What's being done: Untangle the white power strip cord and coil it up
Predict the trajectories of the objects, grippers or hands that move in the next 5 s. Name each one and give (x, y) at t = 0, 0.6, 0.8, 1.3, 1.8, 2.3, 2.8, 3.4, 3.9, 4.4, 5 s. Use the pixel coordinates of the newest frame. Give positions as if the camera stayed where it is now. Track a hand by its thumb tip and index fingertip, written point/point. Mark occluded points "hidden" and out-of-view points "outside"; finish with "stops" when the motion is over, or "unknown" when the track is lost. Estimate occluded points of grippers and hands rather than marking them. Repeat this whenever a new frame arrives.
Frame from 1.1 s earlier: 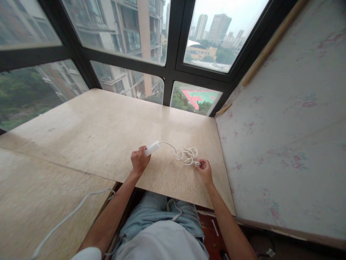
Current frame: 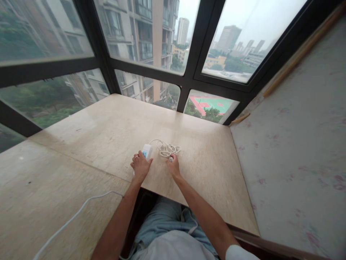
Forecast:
white power strip with cord: (145, 155) (138, 156) (138, 156) (138, 156) (134, 159) stops
left hand: (150, 157)/(140, 152) (144, 158)/(134, 152) (142, 159)/(136, 152) (148, 161)/(140, 153) (193, 181)/(196, 178) (195, 180)/(197, 180) (194, 181)/(197, 180) (194, 180)/(197, 181) (193, 184)/(197, 184) stops
right hand: (167, 160)/(169, 154) (170, 171)/(167, 171) (177, 173)/(174, 174) (200, 175)/(197, 174) (225, 182)/(221, 180) (225, 182)/(220, 180) (224, 182)/(219, 180) (224, 182)/(221, 180) stops

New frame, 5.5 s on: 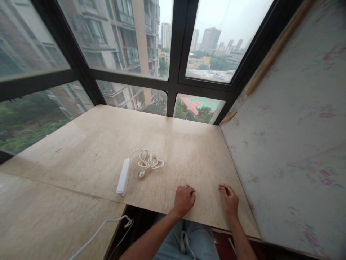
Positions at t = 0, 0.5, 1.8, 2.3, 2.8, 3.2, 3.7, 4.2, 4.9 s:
left hand: (192, 194)/(195, 193) (191, 192)/(194, 191) (190, 192)/(192, 190) (189, 193)/(192, 190) (188, 194)/(192, 192) (188, 196)/(193, 195) (188, 199)/(193, 198) (180, 199)/(185, 198) (145, 178)/(143, 170)
right hand: (222, 187)/(220, 185) (220, 189)/(217, 187) (219, 191)/(216, 189) (218, 191)/(216, 189) (218, 190)/(216, 188) (214, 191)/(212, 190) stops

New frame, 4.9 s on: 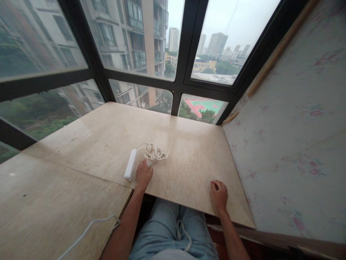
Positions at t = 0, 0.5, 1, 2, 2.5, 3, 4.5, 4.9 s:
white power strip with cord: (130, 164) (131, 165) (138, 167) (148, 171) (152, 171) (154, 170) (152, 173) (151, 173)
left hand: (150, 168)/(148, 161) (163, 165)/(162, 164) (192, 171)/(189, 171) (188, 180)/(189, 174) (185, 173)/(186, 173) (184, 174)/(187, 172) (196, 171)/(195, 172) (191, 180)/(197, 175)
right hand: (213, 184)/(211, 183) (214, 184)/(211, 183) (208, 182)/(205, 181) (206, 170)/(204, 169) (211, 166)/(210, 166) (211, 168)/(210, 168) (209, 176)/(209, 171) (210, 180)/(209, 174)

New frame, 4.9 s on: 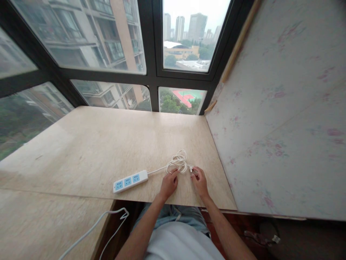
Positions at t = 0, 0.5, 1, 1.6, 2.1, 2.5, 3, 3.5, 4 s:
right hand: (193, 175)/(192, 169) (194, 177)/(192, 176) (194, 176)/(192, 176) (183, 167)/(185, 170) (185, 168)/(186, 167) stops

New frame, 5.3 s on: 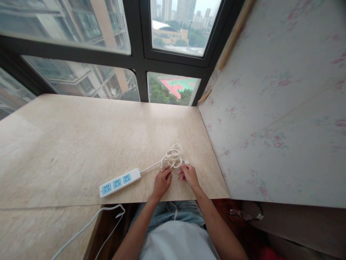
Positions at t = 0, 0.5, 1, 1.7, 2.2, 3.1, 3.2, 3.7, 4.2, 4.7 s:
left hand: (170, 174)/(174, 171) (168, 172)/(173, 169) (169, 164)/(172, 161) (174, 161)/(174, 158) (173, 162)/(174, 161) (169, 162)/(171, 161) (168, 162)/(170, 161) (172, 163)/(171, 162) (172, 164)/(173, 164) (166, 165)/(166, 166)
right hand: (181, 164)/(179, 169) (179, 163)/(178, 166) (178, 163)/(177, 167) (181, 165)/(178, 166) (182, 162)/(181, 162) (179, 160)/(177, 163) (179, 159)/(177, 163) (176, 161)/(176, 165) (179, 161)/(179, 164) (180, 161)/(181, 166)

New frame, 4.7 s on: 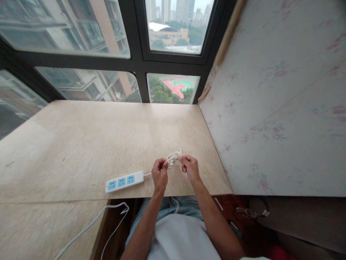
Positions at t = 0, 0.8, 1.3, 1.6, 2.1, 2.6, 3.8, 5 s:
white power strip with cord: (124, 181) (125, 181) (123, 182) (122, 182) (122, 182) (122, 182) (120, 183) (100, 183)
left hand: (167, 161)/(167, 162) (164, 162)/(168, 157) (161, 163)/(165, 161) (154, 160)/(157, 160) (160, 159)/(160, 159) (172, 175)/(167, 166) (165, 171)/(161, 162) (141, 160)/(142, 160)
right hand: (179, 157)/(181, 162) (176, 159)/(177, 164) (174, 157)/(174, 162) (176, 157)/(178, 162) (176, 158)/(177, 163) (182, 151)/(186, 160) (184, 151)/(183, 152) (241, 109)/(242, 114)

